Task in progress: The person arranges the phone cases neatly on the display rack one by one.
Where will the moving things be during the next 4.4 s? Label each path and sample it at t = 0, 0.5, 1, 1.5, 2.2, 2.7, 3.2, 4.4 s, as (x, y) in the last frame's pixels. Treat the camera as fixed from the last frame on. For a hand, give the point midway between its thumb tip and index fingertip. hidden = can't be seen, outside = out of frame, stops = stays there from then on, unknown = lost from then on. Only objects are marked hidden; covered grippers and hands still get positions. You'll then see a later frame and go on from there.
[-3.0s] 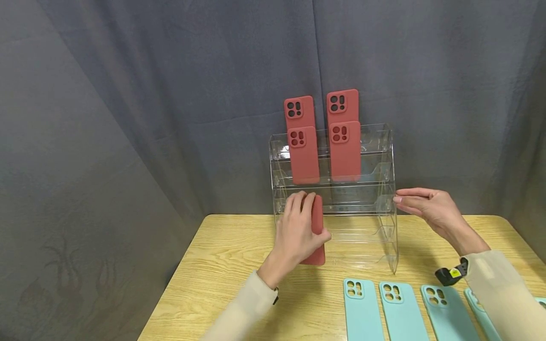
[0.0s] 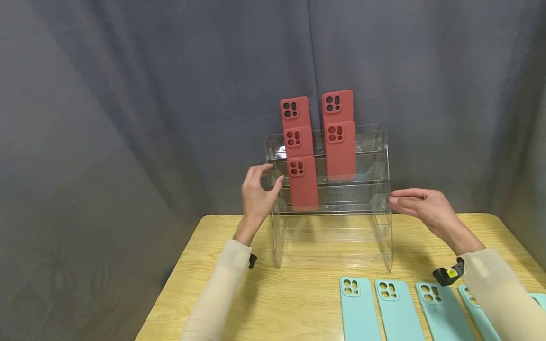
mint green phone case: (359, 311) (359, 311) (359, 311) (359, 311) (359, 311) (358, 309) (357, 309) (349, 286)
left hand: (279, 171) (266, 184) (266, 188) (269, 192) stops
right hand: (384, 197) (388, 206) (372, 234) (342, 277) (338, 287) (337, 286) (333, 285) (330, 255)

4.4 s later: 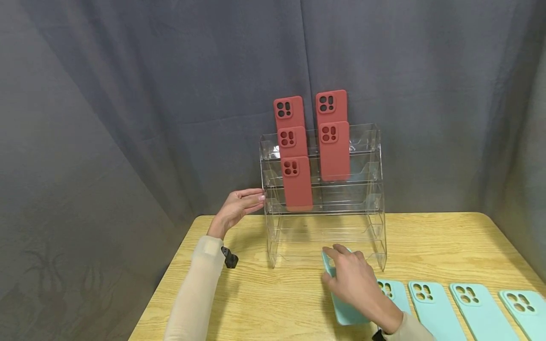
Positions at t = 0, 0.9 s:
mint green phone case: (344, 286) (341, 204)
right hand: (324, 255) (325, 180)

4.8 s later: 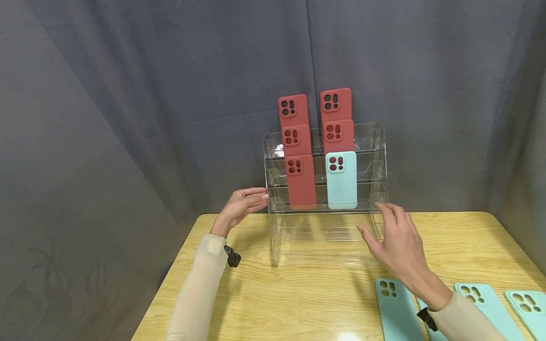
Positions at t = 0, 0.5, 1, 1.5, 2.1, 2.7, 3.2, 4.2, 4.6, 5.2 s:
mint green phone case: (398, 312) (398, 312) (398, 312) (399, 312) (398, 313) (396, 311) (385, 300) (348, 230) (332, 210) (311, 201)
right hand: (363, 213) (373, 257) (371, 283) (369, 287) (369, 285) (369, 281) (358, 264) (333, 205) (320, 187) (300, 180)

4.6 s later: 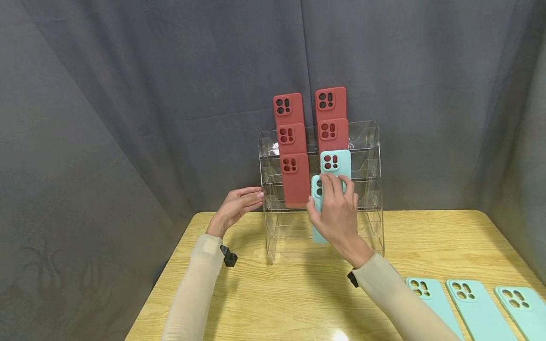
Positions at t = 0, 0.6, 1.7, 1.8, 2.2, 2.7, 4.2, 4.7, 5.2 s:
mint green phone case: (326, 208) (306, 200) (295, 207) stops
right hand: (315, 185) (295, 179) (284, 188) (284, 189) (286, 190) (289, 190) (390, 255) (401, 279) (399, 286)

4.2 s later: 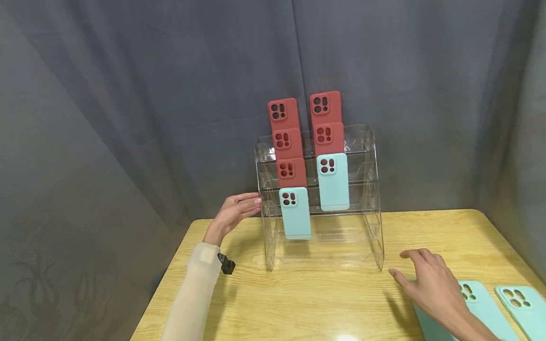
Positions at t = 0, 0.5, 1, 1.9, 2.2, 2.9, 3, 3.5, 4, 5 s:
mint green phone case: (433, 316) (433, 316) (434, 313) (434, 313) (435, 313) (432, 312) (431, 311) (418, 301) (400, 276) (358, 219)
right hand: (389, 259) (401, 282) (400, 289) (401, 287) (401, 285) (400, 281) (399, 278) (387, 261) (374, 240) (343, 196)

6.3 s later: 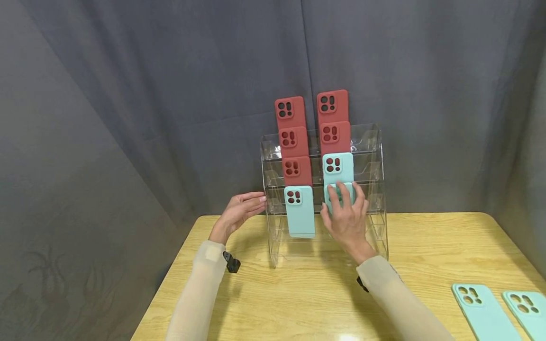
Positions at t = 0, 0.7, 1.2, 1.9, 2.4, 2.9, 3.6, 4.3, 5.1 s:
mint green phone case: (485, 317) (485, 317) (485, 317) (485, 317) (485, 317) (485, 317) (485, 316) (484, 315) (472, 308)
right hand: (324, 193) (325, 192) (353, 197) (405, 253) (431, 281) (439, 290) (443, 289) (442, 287) (432, 272)

